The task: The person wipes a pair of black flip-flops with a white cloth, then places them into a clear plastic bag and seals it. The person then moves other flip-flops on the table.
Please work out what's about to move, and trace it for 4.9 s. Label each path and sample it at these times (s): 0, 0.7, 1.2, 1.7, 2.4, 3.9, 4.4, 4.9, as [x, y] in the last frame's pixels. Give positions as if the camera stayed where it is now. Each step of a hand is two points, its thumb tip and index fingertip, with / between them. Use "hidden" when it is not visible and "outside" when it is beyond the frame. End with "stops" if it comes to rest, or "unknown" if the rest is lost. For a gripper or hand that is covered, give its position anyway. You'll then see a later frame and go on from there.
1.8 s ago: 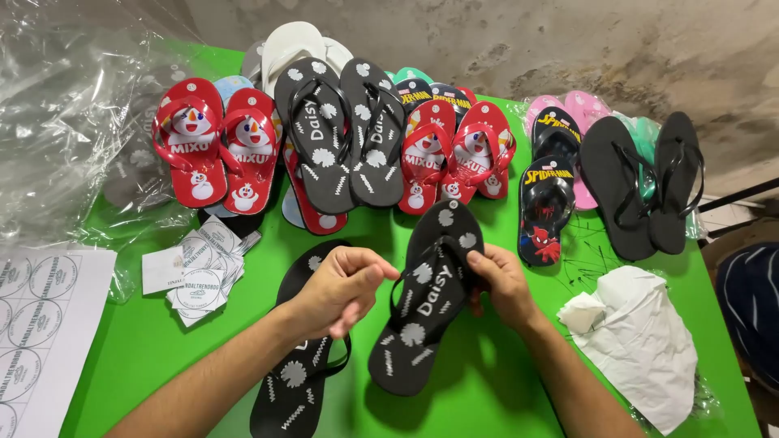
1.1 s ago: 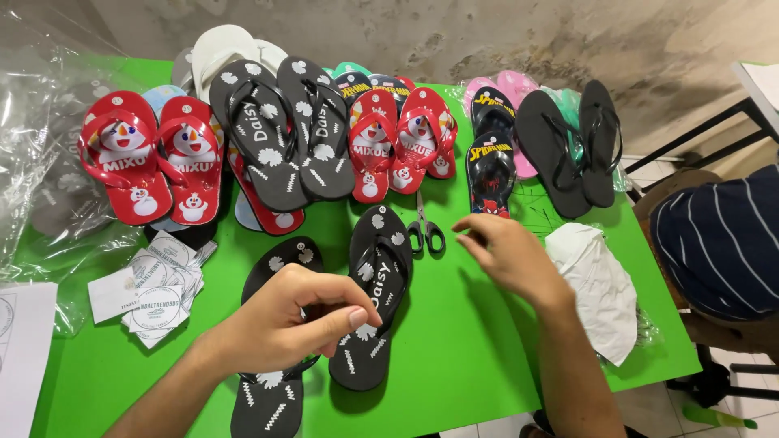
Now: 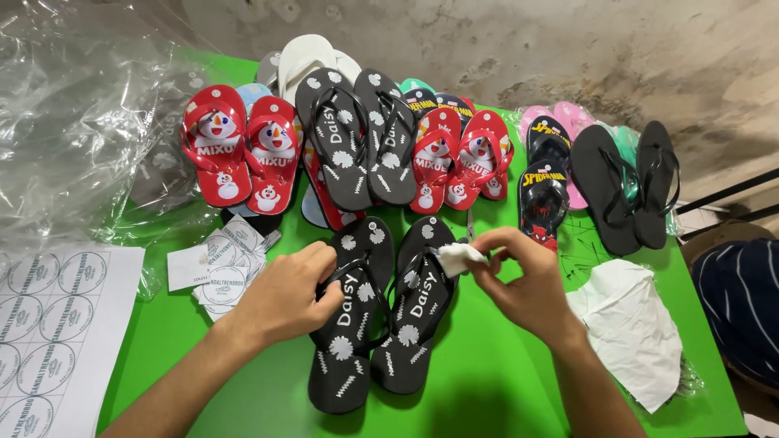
black Daisy flip-flop (left foot): [349, 314] [352, 325] [362, 306] [386, 291] [364, 278] [378, 317] [377, 307] [375, 316]
small crumpled white cloth: [459, 258] [388, 262] [408, 233] [417, 219] [427, 225] [405, 265] [363, 332] [385, 271]
left hand: [339, 285]/[322, 283] [341, 284]/[331, 290] [312, 244]/[349, 226] [342, 226]/[411, 231] [319, 225]/[386, 220] [367, 257]/[415, 252] [370, 255]/[416, 240] [368, 254]/[409, 255]
right hand: [468, 260]/[471, 250] [402, 266]/[383, 253] [411, 241]/[406, 218] [418, 226]/[409, 209] [432, 233]/[423, 219] [426, 272]/[417, 261] [379, 318]/[372, 316] [404, 275]/[386, 266]

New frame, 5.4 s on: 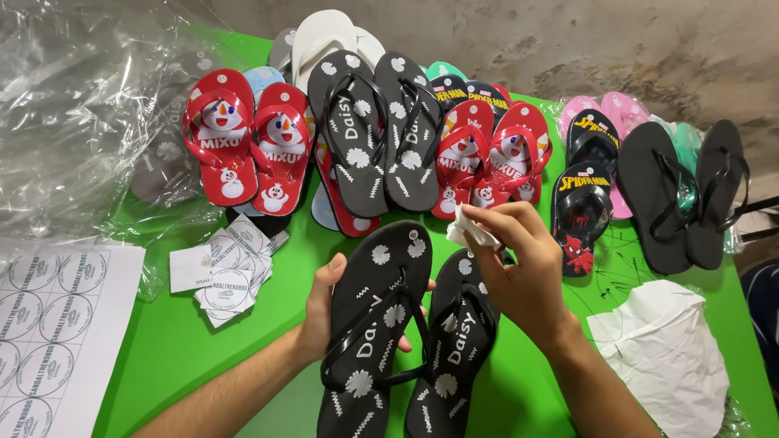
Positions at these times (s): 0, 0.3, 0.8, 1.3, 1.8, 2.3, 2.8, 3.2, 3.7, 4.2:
black Daisy flip-flop (left foot): [369, 335] [380, 323] [383, 318] [375, 312] [370, 313] [372, 318] [363, 309] [361, 331] [352, 332] [352, 332]
black Daisy flip-flop (right foot): [454, 346] [454, 346] [454, 346] [454, 346] [454, 346] [454, 346] [454, 346] [461, 347] [482, 316] [513, 342]
small crumpled white cloth: [471, 227] [422, 276] [453, 268] [384, 423] [390, 366] [396, 314] [504, 243] [490, 257] [551, 238] [574, 233]
left hand: [345, 255]/[418, 256] [346, 250]/[400, 264] [348, 244]/[415, 253] [337, 237]/[407, 239] [337, 236]/[401, 233] [336, 244]/[330, 273] [344, 232]/[382, 250] [369, 248]/[385, 253] [356, 232]/[358, 242] [448, 292]/[484, 237]
right hand: [473, 230]/[468, 210] [425, 279]/[406, 256] [460, 270]/[443, 255] outside/[408, 437] outside [413, 320]/[384, 309] [499, 261]/[483, 221] [485, 275]/[468, 239] [530, 250]/[523, 217] [549, 245]/[553, 213]

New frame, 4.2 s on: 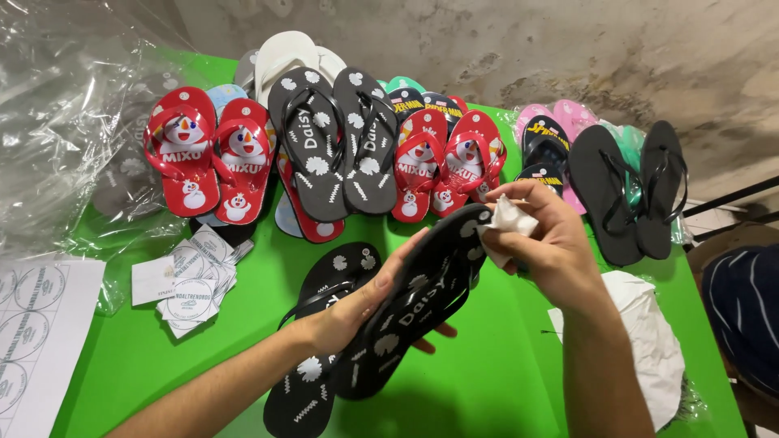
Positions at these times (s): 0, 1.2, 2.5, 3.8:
black Daisy flip-flop (right foot): [414, 302] [385, 317] [383, 303] [379, 295]
small crumpled white cloth: [510, 221] [403, 263] [386, 289] [433, 245]
left hand: [387, 278]/[430, 231] [382, 271]/[414, 313] [399, 287]/[409, 236] [371, 261]/[425, 274]
right hand: [489, 234]/[491, 205] [395, 285]/[390, 284] [395, 288]/[378, 286] [435, 244]/[432, 231]

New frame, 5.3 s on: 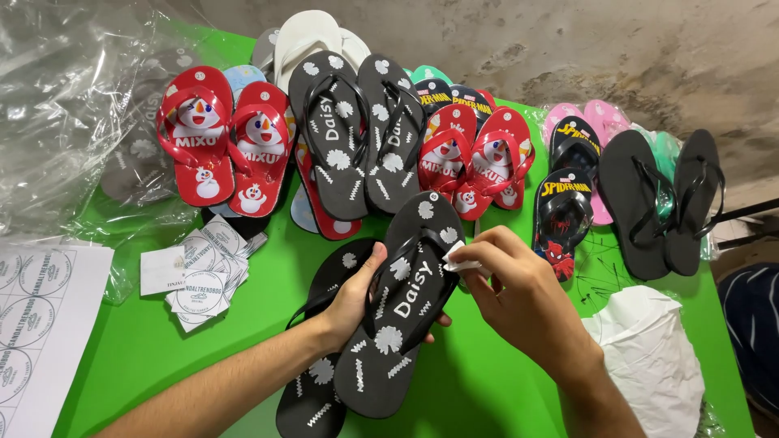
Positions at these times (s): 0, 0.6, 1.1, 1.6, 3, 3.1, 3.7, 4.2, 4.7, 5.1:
black Daisy flip-flop (left foot): [324, 338] [324, 338] [324, 338] [324, 338] [331, 343] [337, 346] [343, 342] [350, 342] [357, 341] [358, 336]
black Daisy flip-flop (right foot): [402, 304] [404, 310] [407, 314] [412, 307] [450, 349] stops
small crumpled white cloth: [460, 257] [454, 254] [422, 261] [465, 320] [372, 263] [373, 260] [367, 348] [319, 409] [327, 309] [315, 405]
left hand: [383, 243]/[447, 276] [388, 247]/[445, 302] [394, 256]/[443, 294] [388, 256]/[433, 269] [342, 287]/[324, 298] [345, 287]/[328, 299] [344, 281]/[330, 296] [353, 283]/[338, 302] [375, 264]/[350, 302] [358, 315]/[339, 306]
right hand: [464, 266]/[454, 264] [464, 260]/[451, 256] [441, 270]/[421, 258] [462, 330]/[471, 327] [402, 275]/[385, 253] [403, 271]/[386, 255] [403, 360]/[379, 364] [349, 432]/[333, 430] [361, 329]/[334, 326] [338, 432]/[330, 416]

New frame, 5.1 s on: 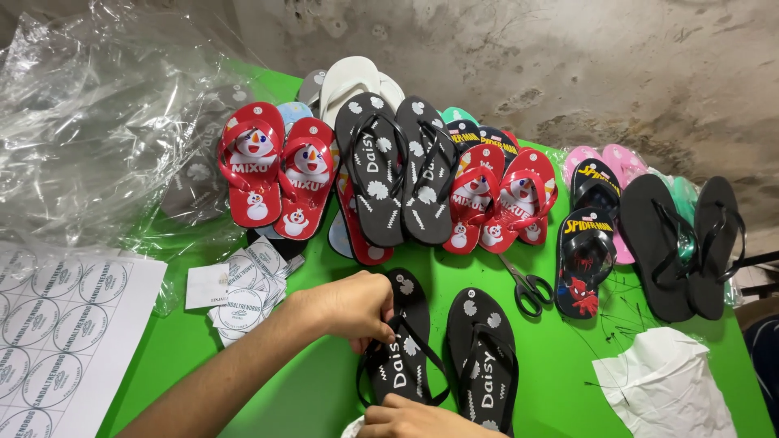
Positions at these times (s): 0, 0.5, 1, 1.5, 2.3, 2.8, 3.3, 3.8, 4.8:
black Daisy flip-flop (right foot): [484, 380] [484, 380] [487, 386] [459, 364] stops
small crumpled white cloth: [354, 428] [569, 325] [578, 336] [586, 346] stops
thin black plastic tag fastener: hidden hidden hidden hidden [618, 341] [643, 306] [521, 327] [502, 305] [468, 315]
left hand: [393, 341]/[376, 331] [376, 317]/[376, 315] [391, 323]/[370, 314] [393, 315]/[384, 309] [379, 336]/[353, 333] [399, 363]/[394, 365] [409, 375]/[387, 363] [397, 359]/[379, 360] [384, 364]/[398, 374]
right hand: outside [578, 322]/[557, 312] [491, 367]/[521, 355] [554, 297]/[545, 303] [615, 341]/[622, 337] [644, 307]/[652, 315] [518, 311]/[528, 316] [505, 294]/[511, 302] [469, 321]/[483, 325]

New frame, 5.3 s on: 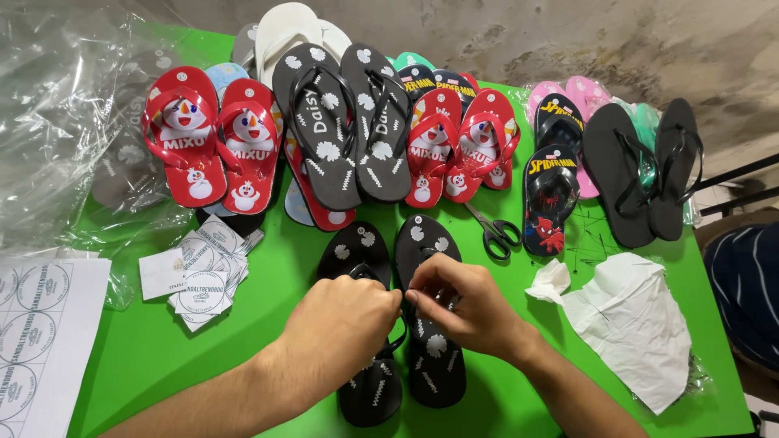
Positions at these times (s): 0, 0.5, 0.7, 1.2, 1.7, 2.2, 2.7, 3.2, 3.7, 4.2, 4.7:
thin black plastic tag fastener: [405, 296] [425, 284] [422, 283] [418, 281] [416, 285] [416, 284] [415, 285] [412, 286] [414, 288] [415, 289] [422, 285]
left hand: [366, 313]/[372, 323] [417, 281]/[438, 252] [417, 289]/[417, 271] [411, 281]/[411, 284] [411, 285]/[410, 283] [411, 285]/[407, 284] [410, 285]/[411, 285] [408, 288]/[408, 288] [410, 294]/[407, 282] [413, 293]/[391, 298] [403, 293]/[403, 298]
right hand: [409, 296]/[417, 294] [429, 298]/[433, 289] [427, 295]/[430, 288] [427, 289]/[425, 287] [422, 293]/[424, 287] [422, 290]/[424, 285] [419, 293]/[421, 288] [417, 293]/[419, 291] [421, 293]/[423, 288] [420, 294]/[421, 290] [425, 301]/[426, 295]

